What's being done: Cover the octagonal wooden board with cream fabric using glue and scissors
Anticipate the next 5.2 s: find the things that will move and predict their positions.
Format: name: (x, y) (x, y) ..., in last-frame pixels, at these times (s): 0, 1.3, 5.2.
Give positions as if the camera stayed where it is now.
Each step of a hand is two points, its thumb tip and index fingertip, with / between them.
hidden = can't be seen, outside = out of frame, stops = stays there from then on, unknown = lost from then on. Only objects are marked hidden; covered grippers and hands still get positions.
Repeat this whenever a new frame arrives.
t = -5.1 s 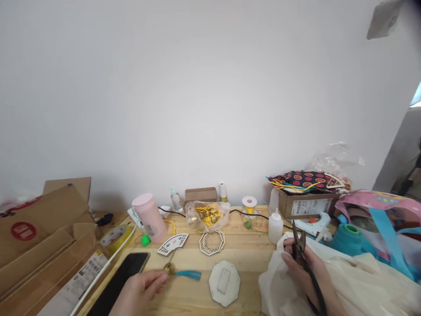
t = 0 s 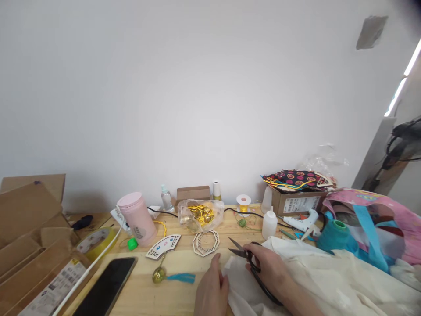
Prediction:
cream fabric: (332, 284) (327, 278) (293, 265)
left hand: (220, 276)/(217, 254) (233, 274)/(232, 264) (233, 245)/(237, 240)

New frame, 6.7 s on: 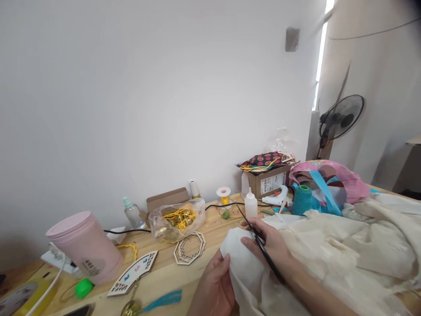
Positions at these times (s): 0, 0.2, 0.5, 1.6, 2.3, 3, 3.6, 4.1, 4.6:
black scissors: (259, 241) (260, 240) (258, 240) (252, 241) (251, 244) (269, 232) (263, 228) (291, 227) (289, 239)
cream fabric: (326, 259) (322, 253) (319, 257) (317, 257) (318, 257) (320, 260) (326, 263) (329, 272) (328, 277)
left hand: (232, 254)/(232, 232) (236, 253)/(238, 235) (226, 245)/(234, 238) (229, 247)/(235, 244) (235, 251)/(241, 245) (237, 253)/(245, 249) (236, 256)/(243, 259) (236, 255)/(245, 252) (235, 253)/(243, 250)
right hand: (243, 237)/(243, 224) (244, 241)/(241, 226) (241, 244)/(240, 230) (241, 245)/(240, 226) (240, 248)/(237, 231) (253, 218)/(255, 213) (250, 221)/(252, 217) (284, 220)/(270, 218) (289, 249)/(278, 237)

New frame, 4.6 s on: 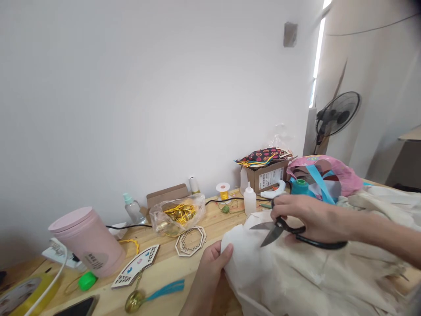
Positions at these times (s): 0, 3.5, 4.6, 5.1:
black scissors: (286, 228) (335, 305) (300, 246) (299, 240)
cream fabric: (322, 262) (336, 244) (323, 232) (321, 219)
left hand: (235, 244)/(242, 241) (245, 249)/(251, 244) (235, 246)/(242, 238) (250, 251)/(255, 249)
right hand: (287, 237)/(276, 227) outside/(309, 286) (297, 250)/(295, 264) (294, 247)/(287, 237)

